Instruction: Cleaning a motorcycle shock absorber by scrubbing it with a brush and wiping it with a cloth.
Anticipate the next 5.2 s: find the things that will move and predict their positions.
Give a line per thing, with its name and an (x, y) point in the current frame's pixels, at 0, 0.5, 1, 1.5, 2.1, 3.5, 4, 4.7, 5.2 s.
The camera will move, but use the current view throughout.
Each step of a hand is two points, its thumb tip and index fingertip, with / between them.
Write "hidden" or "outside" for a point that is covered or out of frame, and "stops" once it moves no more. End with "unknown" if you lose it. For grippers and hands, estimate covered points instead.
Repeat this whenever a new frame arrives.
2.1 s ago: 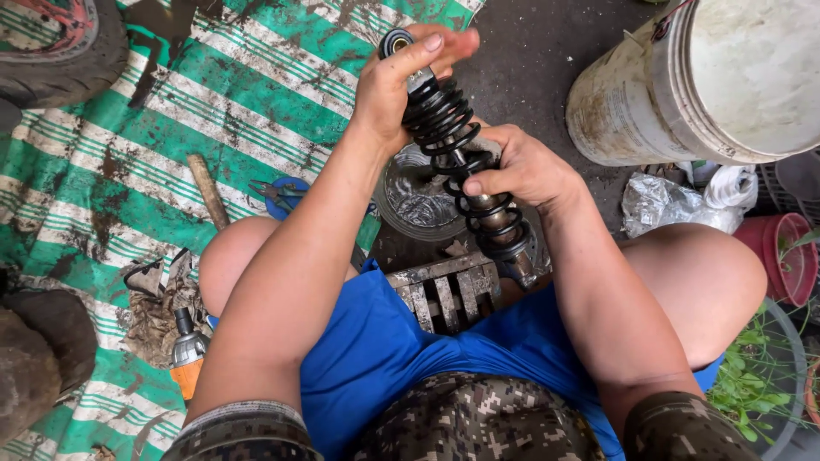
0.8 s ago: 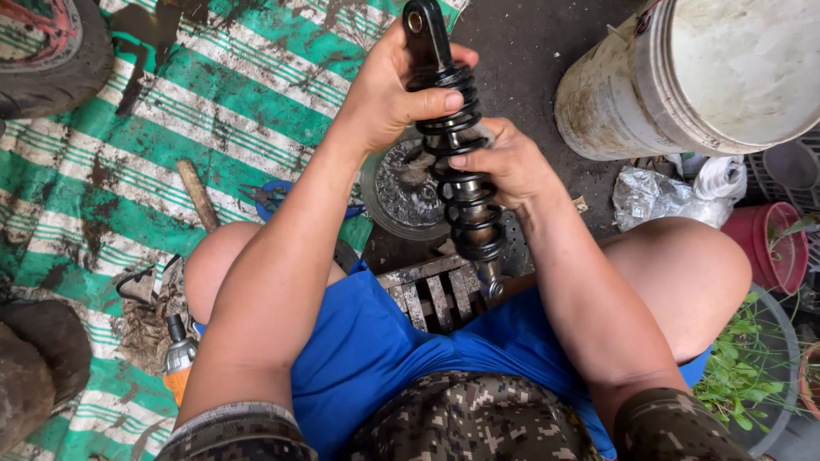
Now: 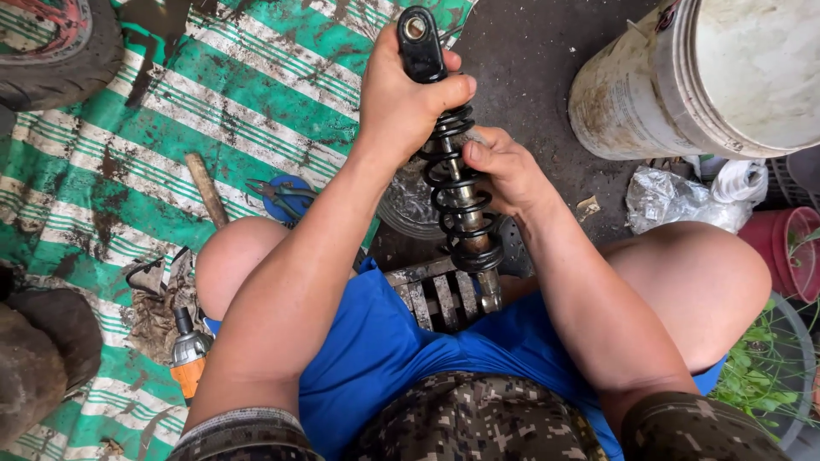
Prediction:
black coil-spring shock absorber: (452, 164) (444, 163) (437, 169) (436, 154) (426, 153) (433, 164) (430, 148) (441, 154) (450, 158)
dirty grey cloth: (471, 141) hidden hidden hidden (449, 139) (511, 131) (525, 122) (483, 129) (490, 135)
left hand: (465, 84)/(435, 43) (461, 125)/(444, 50) (454, 127)/(447, 54) (449, 108)/(427, 35) (434, 90)/(390, 46) (458, 156)/(486, 59) (447, 121)/(463, 21) (437, 87)/(437, 39) (444, 95)/(443, 51)
right hand: (468, 150)/(450, 153) (476, 156)/(450, 168) (482, 164)/(440, 171) (469, 148)/(437, 147) (450, 155)/(428, 147) (552, 135)/(513, 115) (545, 133)/(519, 89) (477, 171)/(472, 100) (468, 173)/(487, 86)

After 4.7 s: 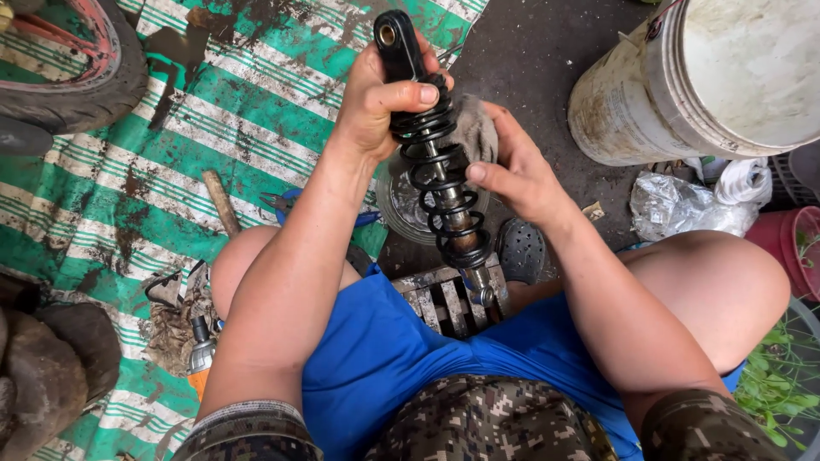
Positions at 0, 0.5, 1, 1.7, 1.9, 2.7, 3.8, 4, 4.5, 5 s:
black coil-spring shock absorber: (434, 160) (442, 163) (447, 157) (450, 156) (456, 149) (451, 146) (448, 149) (452, 159) (432, 156) (437, 149)
dirty grey cloth: (474, 134) (481, 140) (481, 138) (487, 144) (489, 143) (495, 134) (498, 172) (504, 177) (487, 169) (484, 165)
left hand: (427, 96)/(425, 52) (433, 103)/(431, 62) (440, 98)/(441, 56) (470, 119)/(473, 56) (487, 106)/(473, 73) (455, 103)/(452, 83) (441, 87)/(444, 68) (448, 129)/(454, 106) (464, 122)/(465, 96) (460, 118)/(463, 88)
right hand: (470, 175)/(463, 107) (461, 177)/(477, 94) (463, 175)/(462, 98) (463, 176)/(461, 110) (453, 176)/(454, 122) (496, 101)/(489, 92) (480, 138)/(456, 142) (490, 153)/(465, 141) (459, 204)/(457, 161) (447, 205)/(451, 153)

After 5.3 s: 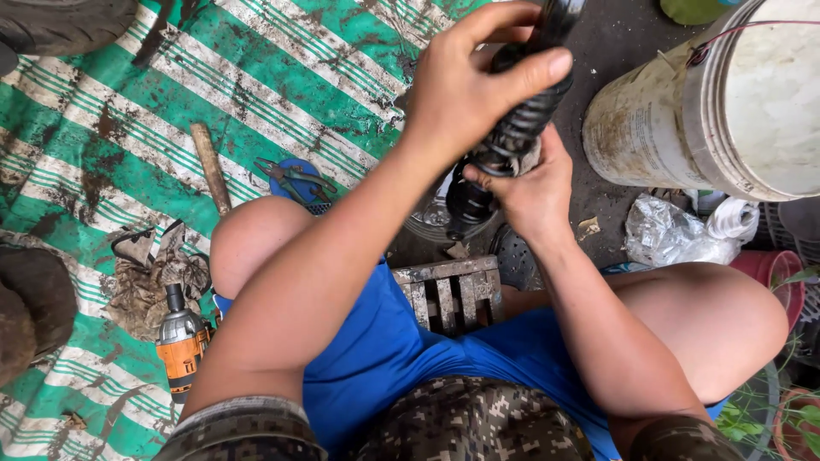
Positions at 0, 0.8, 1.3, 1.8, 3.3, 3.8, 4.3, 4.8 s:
black coil-spring shock absorber: (510, 128) (496, 133) (492, 125) (501, 128) (503, 129) (500, 125) (514, 115) (507, 121)
left hand: (558, 82)/(544, 24) (522, 95)/(563, 56) (547, 90)/(537, 36) (573, 70)/(546, 32) (549, 119)/(570, 45) (552, 126)/(571, 40) (584, 112)/(569, 7) (572, 88)/(556, 32)
right hand: (471, 178)/(504, 125) (473, 199)/(487, 131) (476, 182)/(493, 117) (486, 171)/(506, 110) (472, 182)/(500, 115) (474, 172)/(509, 110) (479, 165)/(525, 119) (481, 165)/(534, 113)

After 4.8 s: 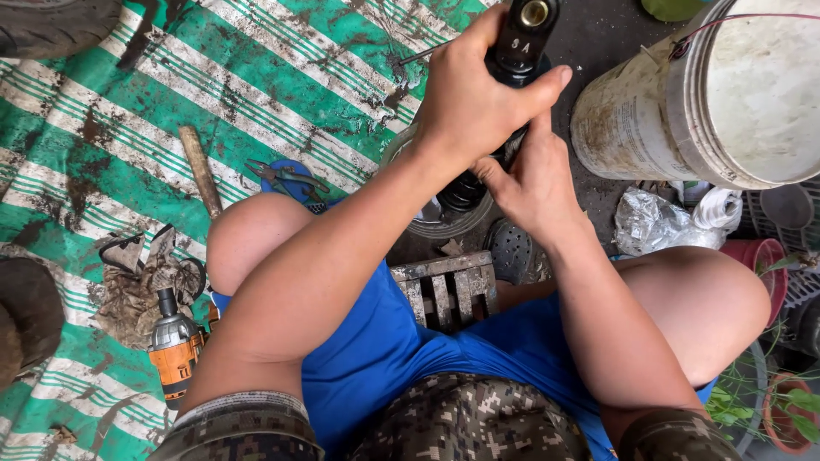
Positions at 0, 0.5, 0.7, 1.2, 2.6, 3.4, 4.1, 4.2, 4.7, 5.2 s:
black coil-spring shock absorber: (493, 115) (488, 125) (483, 123) (430, 102) (334, 79) (424, 87) (412, 105) (407, 102) (417, 92) (402, 92)
dirty grey cloth: (509, 154) (523, 144) (529, 139) (543, 135) (434, 170) (465, 180) (464, 187) (466, 172) (460, 175) (482, 167)
left hand: (557, 81)/(539, 26) (536, 103)/(541, 82) (522, 91)/(528, 76) (438, 55)/(454, 43) outside outside outside outside outside outside
right hand: (469, 160)/(520, 108) (470, 178)/(503, 118) (514, 148)/(505, 109) (613, 108)/(570, 73) (433, 176)/(433, 179) (471, 155)/(462, 149) (454, 168)/(442, 155) (460, 183)/(445, 150) (445, 177)/(453, 159) (497, 152)/(501, 153)

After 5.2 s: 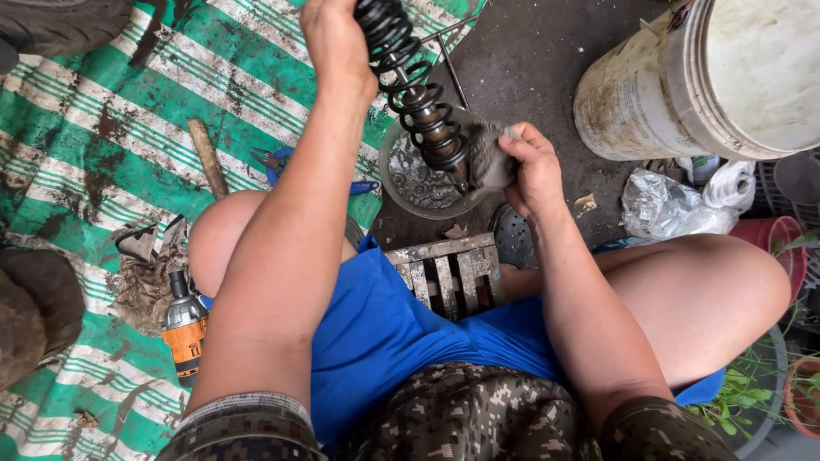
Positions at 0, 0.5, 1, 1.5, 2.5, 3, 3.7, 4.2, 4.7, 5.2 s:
black coil-spring shock absorber: (410, 83) (414, 84) (409, 91) (428, 86) (431, 88) (443, 79) (436, 73) (458, 72) (470, 79) (476, 87)
dirty grey cloth: (491, 158) (470, 157) (480, 156) (475, 160) (486, 158) (477, 127) hidden hidden hidden hidden
left hand: outside outside outside outside/(397, 1) outside outside outside outside (511, 31)/(510, 24) (523, 62)/(531, 43)
right hand: (505, 142)/(509, 143) (444, 178)/(455, 145) (464, 181)/(458, 139) (441, 184)/(462, 142) (469, 186)/(485, 117) (443, 168)/(474, 112) (432, 164)/(456, 105) (435, 154)/(476, 115) (436, 165)/(456, 128) (436, 179)/(442, 154)

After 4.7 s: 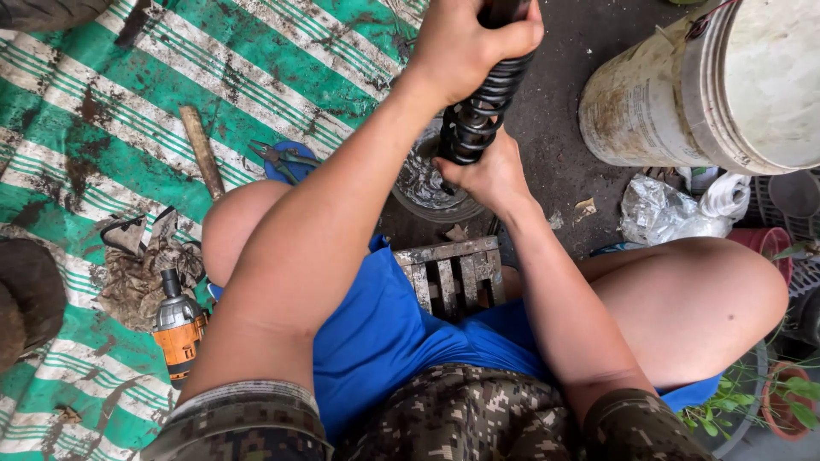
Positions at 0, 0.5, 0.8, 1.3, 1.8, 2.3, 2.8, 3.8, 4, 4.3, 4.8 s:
black coil-spring shock absorber: (489, 79) (497, 88) (511, 83) (510, 88) (520, 101) (523, 111) (516, 112) (523, 113) (523, 113) (491, 102) (428, 97)
left hand: (536, 32)/(535, 24) (548, 65)/(557, 47) (565, 28)/(539, 10) (565, 36)/(554, 17) (573, 56)/(565, 42) (587, 83)/(581, 66) (589, 97)/(594, 68) (620, 80)/outside (589, 81)/(582, 65) (540, 28)/(526, 14) outside
right hand: (443, 165)/(465, 128) (443, 179)/(451, 154) (450, 163)/(477, 133) (453, 152)/(487, 117) (457, 170)/(471, 138) (460, 189)/(464, 155) (466, 185)/(474, 147) (474, 183)/(480, 136) (465, 179)/(475, 139) (481, 169)/(496, 112) (567, 101)/(540, 102)

